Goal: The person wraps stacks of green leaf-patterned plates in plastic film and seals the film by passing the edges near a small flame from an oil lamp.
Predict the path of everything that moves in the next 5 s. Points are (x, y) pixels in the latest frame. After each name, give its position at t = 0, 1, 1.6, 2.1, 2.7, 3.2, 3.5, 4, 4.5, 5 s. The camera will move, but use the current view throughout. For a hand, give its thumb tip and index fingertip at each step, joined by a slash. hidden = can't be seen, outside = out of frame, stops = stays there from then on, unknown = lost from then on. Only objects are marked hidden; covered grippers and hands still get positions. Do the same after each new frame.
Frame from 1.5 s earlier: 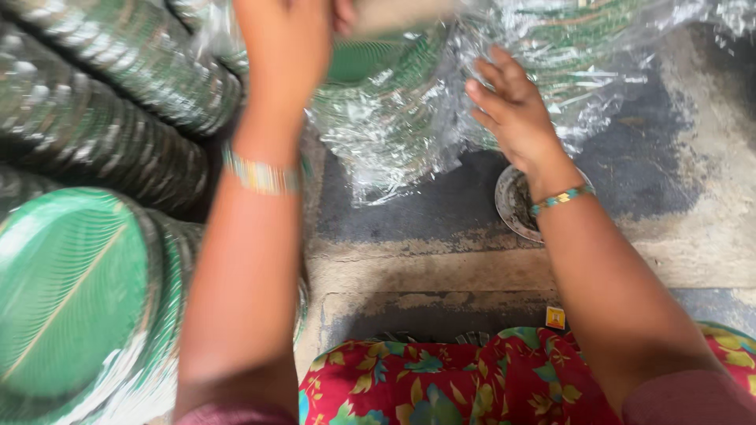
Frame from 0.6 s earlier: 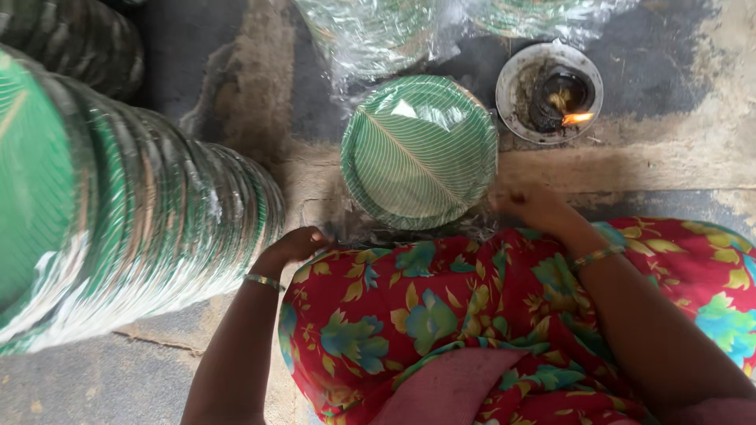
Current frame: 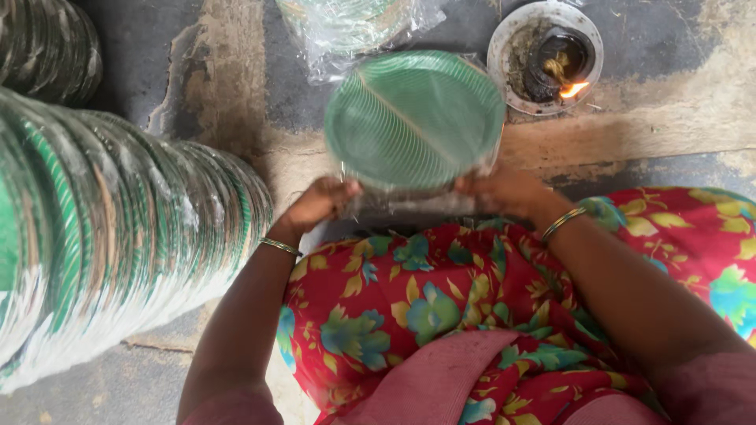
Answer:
plastic-wrapped pack of green plates: (413, 122) (404, 67) (453, 165) (459, 161) (456, 200) (449, 181) (484, 155) (439, 155) (420, 137) (404, 121)
left hand: (356, 191)/(357, 199) (299, 119)/(297, 103) (402, 99)/(400, 88) (421, 84)/(420, 75) (398, 148)/(402, 128) (337, 117)/(354, 125) (421, 190)/(406, 166) (386, 147)/(359, 133) (394, 186)/(366, 153) (348, 195)/(332, 178)
right hand: (464, 184)/(463, 186) (513, 122)/(501, 122) (520, 123)/(520, 114) (535, 114)/(547, 111) (444, 141)/(446, 122) (425, 125)/(419, 117) (562, 94)/(561, 90) (525, 108)/(524, 109) (514, 122)/(513, 105) (483, 168)/(492, 175)

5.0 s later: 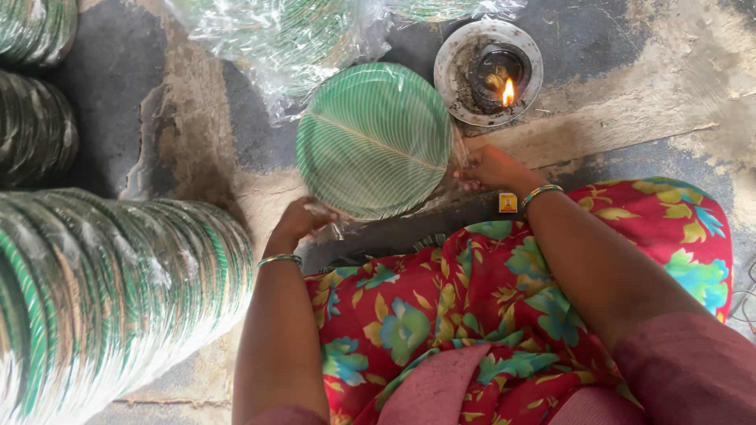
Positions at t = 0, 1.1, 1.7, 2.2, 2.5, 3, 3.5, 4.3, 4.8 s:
plastic-wrapped pack of green plates: (374, 142) (369, 163) (423, 174) (394, 183) (363, 180) (387, 174) (411, 168) (410, 155) (253, 165)
left hand: (332, 220)/(316, 206) (269, 138)/(272, 141) (348, 128)/(349, 130) (317, 129)/(323, 125) (368, 117)/(365, 108) (455, 104)/(443, 84) (421, 155)/(409, 131) (357, 168)/(339, 149) (225, 276)/(94, 321)
right hand: (457, 174)/(468, 179) (471, 127)/(462, 130) (495, 114)/(496, 106) (477, 135)/(478, 128) (423, 146)/(415, 146) (396, 159)/(385, 154) (489, 100)/(482, 96) (512, 116)/(516, 111) (374, 137)/(354, 64)

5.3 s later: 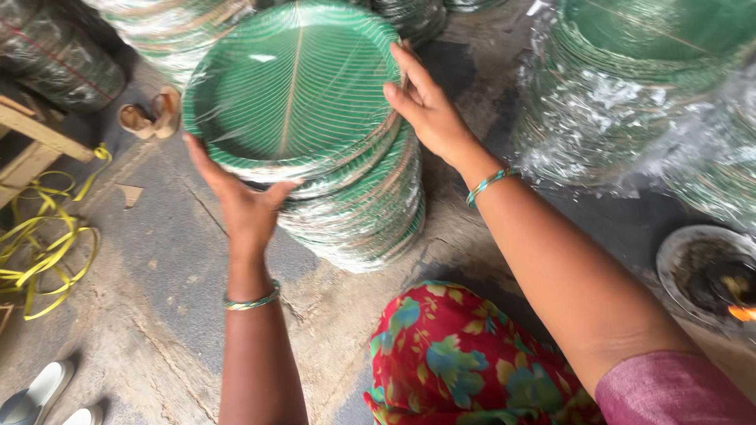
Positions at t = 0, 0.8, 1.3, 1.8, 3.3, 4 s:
plastic-wrapped pack of green plates: (295, 89) (255, 94) stops
plastic-wrapped pack of green plates: (661, 21) (661, 21) (658, 2) (503, 193) (541, 244) (643, 195)
left hand: (303, 179)/(183, 136) (587, 127)/(567, 76) outside unknown
right hand: (386, 86)/(391, 38) (625, 135)/(640, 106) (685, 157)/(678, 141) (712, 192)/(714, 185) (605, 307)/(596, 307) (701, 302)/(687, 313)

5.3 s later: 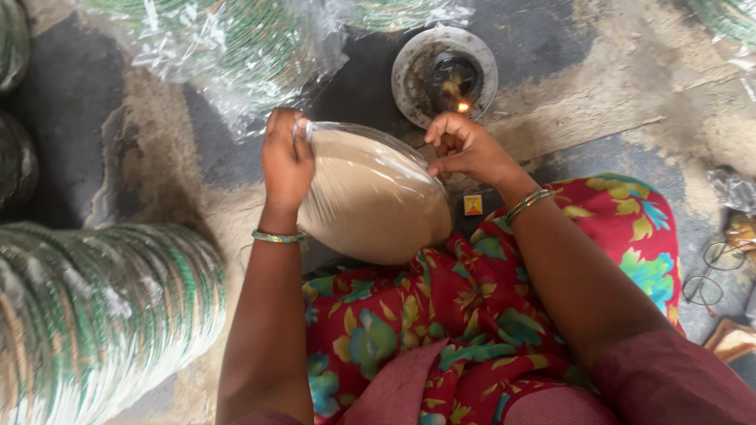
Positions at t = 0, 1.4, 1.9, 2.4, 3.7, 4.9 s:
plastic-wrapped pack of green plates: (372, 195) (392, 182) (354, 189) (353, 169) (367, 199) (376, 225)
left hand: (301, 122)/(304, 121) (335, 192)/(308, 181) (329, 225)/(273, 190) (304, 238)/(276, 205) (270, 181)/(265, 175) (341, 178)/(342, 170)
right hand: (431, 163)/(430, 141) (460, 114)/(459, 119) (438, 161)/(437, 146) (426, 200)/(440, 194) (427, 147)/(426, 142) (404, 178)/(393, 161)

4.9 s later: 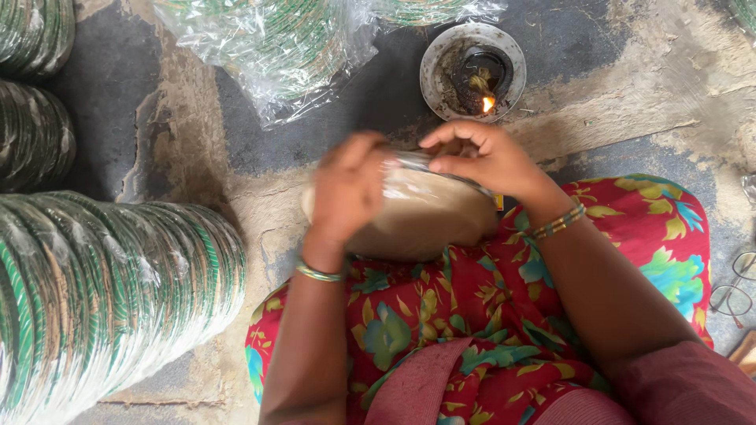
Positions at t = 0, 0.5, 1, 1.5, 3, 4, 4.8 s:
plastic-wrapped pack of green plates: (404, 210) (424, 178) (416, 170) (328, 164) outside outside hidden
plastic-wrapped pack of green plates: outside outside outside outside outside (230, 140) (351, 143)
left hand: (378, 157)/(379, 150) (338, 137)/(331, 137) (366, 158)/(342, 155) (319, 285)/(264, 264) (212, 78)/(91, 34) unknown
right hand: (436, 165)/(427, 147) (469, 114)/(469, 116) (490, 118)/(488, 123) (427, 118)/(401, 86) (217, 62)/(214, 33) (377, 65)/(364, 63) (423, 172)/(454, 144)

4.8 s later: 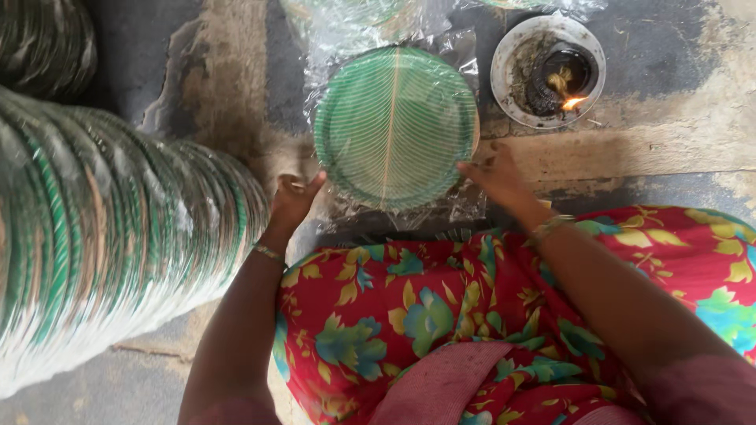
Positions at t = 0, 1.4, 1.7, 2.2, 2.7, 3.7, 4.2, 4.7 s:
plastic-wrapped pack of green plates: (397, 128) (413, 73) (456, 170) (464, 166) (468, 177) (505, 150) (458, 155) (451, 152)
left hand: (326, 183)/(303, 185) (308, 101)/(306, 98) (386, 97)/(385, 99) (437, 83)/(427, 85) (394, 124)/(397, 115) (401, 161)/(393, 165) (409, 156)/(378, 141) (391, 164)/(360, 122)
right hand: (462, 169)/(496, 145) (492, 127)/(479, 129) (512, 130)/(519, 129) (532, 125)/(544, 125) (510, 154)/(509, 132) (567, 87)/(561, 89) (529, 109)/(526, 115) (517, 150)/(524, 140)

